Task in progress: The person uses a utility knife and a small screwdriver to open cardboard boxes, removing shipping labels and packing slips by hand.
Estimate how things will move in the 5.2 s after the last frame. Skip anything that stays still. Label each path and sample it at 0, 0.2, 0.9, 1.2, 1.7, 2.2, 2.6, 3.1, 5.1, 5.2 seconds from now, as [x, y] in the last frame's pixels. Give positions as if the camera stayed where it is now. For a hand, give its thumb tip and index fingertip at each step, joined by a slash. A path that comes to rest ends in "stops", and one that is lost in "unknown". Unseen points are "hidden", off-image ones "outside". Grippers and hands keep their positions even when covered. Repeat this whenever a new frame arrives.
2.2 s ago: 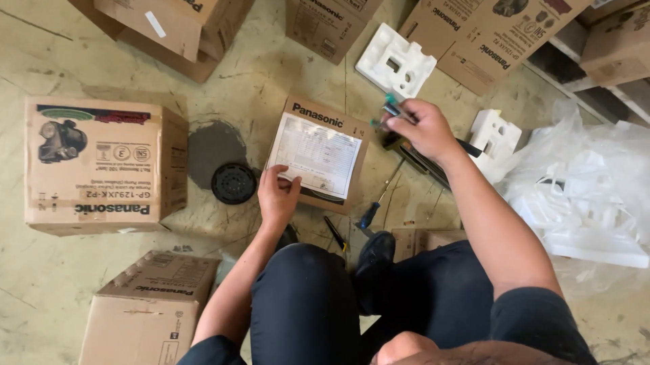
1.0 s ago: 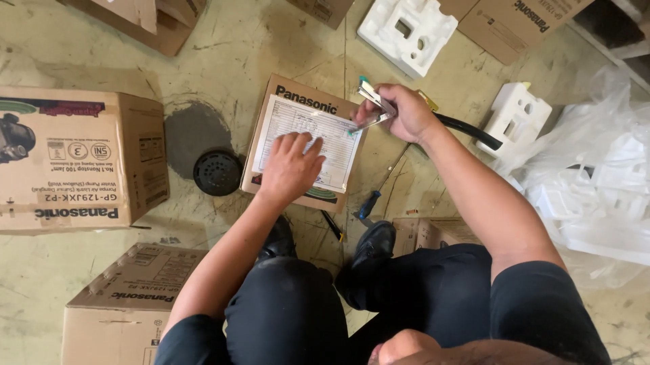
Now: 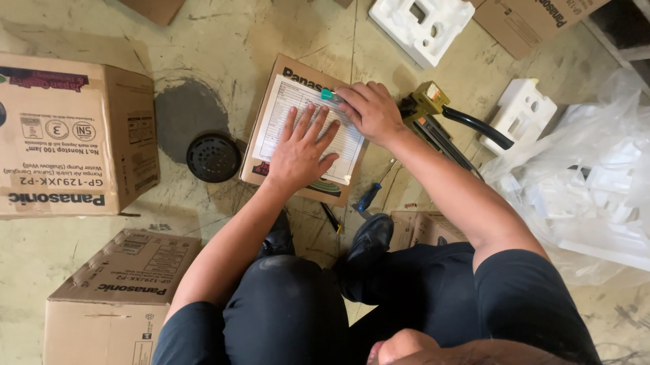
small Panasonic cardboard box: [305, 132] [305, 132] [305, 132] [305, 132] [305, 132] [305, 132] [308, 133] [319, 104] [274, 18] [274, 18]
white printed packing slip: [308, 130] [308, 131] [308, 131] [309, 129] [313, 138] [313, 139] [306, 123] [315, 134] [269, 87] [269, 87]
metal stapler with green tips: [340, 100] [339, 101] [341, 101] [353, 111] [427, 95] [462, 91] hidden hidden hidden hidden
left hand: [339, 154]/[339, 120] [339, 155]/[339, 121] [340, 155]/[339, 123] [339, 154]/[340, 122] [339, 146]/[324, 106] [325, 145]/[310, 108] [214, 129]/[234, 144] [241, 118]/[244, 119] [335, 250]/[312, 236] [332, 248]/[311, 231]
right hand: [337, 105]/[335, 89] [338, 104]/[333, 86] [339, 110]/[330, 98] [338, 109]/[329, 99] [410, 85]/[416, 66] [423, 70]/[427, 68] [375, 94]/[366, 111] [403, 85]/[394, 88] unknown

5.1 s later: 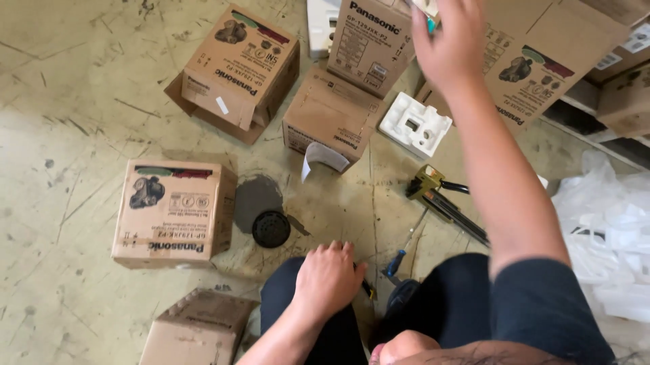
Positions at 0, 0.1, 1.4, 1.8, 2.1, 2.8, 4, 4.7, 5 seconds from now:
small Panasonic cardboard box: [331, 117] [331, 117] [331, 117] [331, 117] [327, 89] [215, 179] [109, 314] stops
white printed packing slip: [322, 158] [322, 158] [322, 158] [322, 158] [312, 138] [278, 257] outside stops
left hand: [361, 266]/[342, 256] [358, 266]/[342, 253] outside [250, 163]/[228, 149] [295, 77]/[282, 77] [153, 250]/[149, 244] outside [358, 320]/[349, 280] [337, 318]/[327, 283]

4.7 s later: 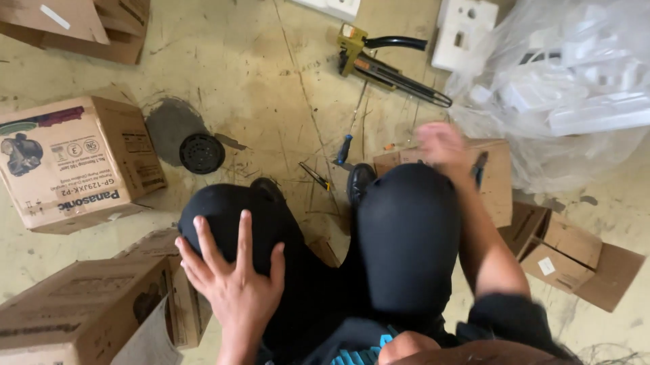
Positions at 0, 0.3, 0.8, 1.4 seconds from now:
black and yellow utility knife: [316, 176] [316, 176] [306, 96] hidden
left hand: [278, 249]/[246, 214] [259, 253]/[228, 225] [253, 249]/[220, 216] [261, 258]/[227, 232]
right hand: [422, 141]/[416, 135] [312, 184]/[321, 173] [305, 99]/[308, 99] outside

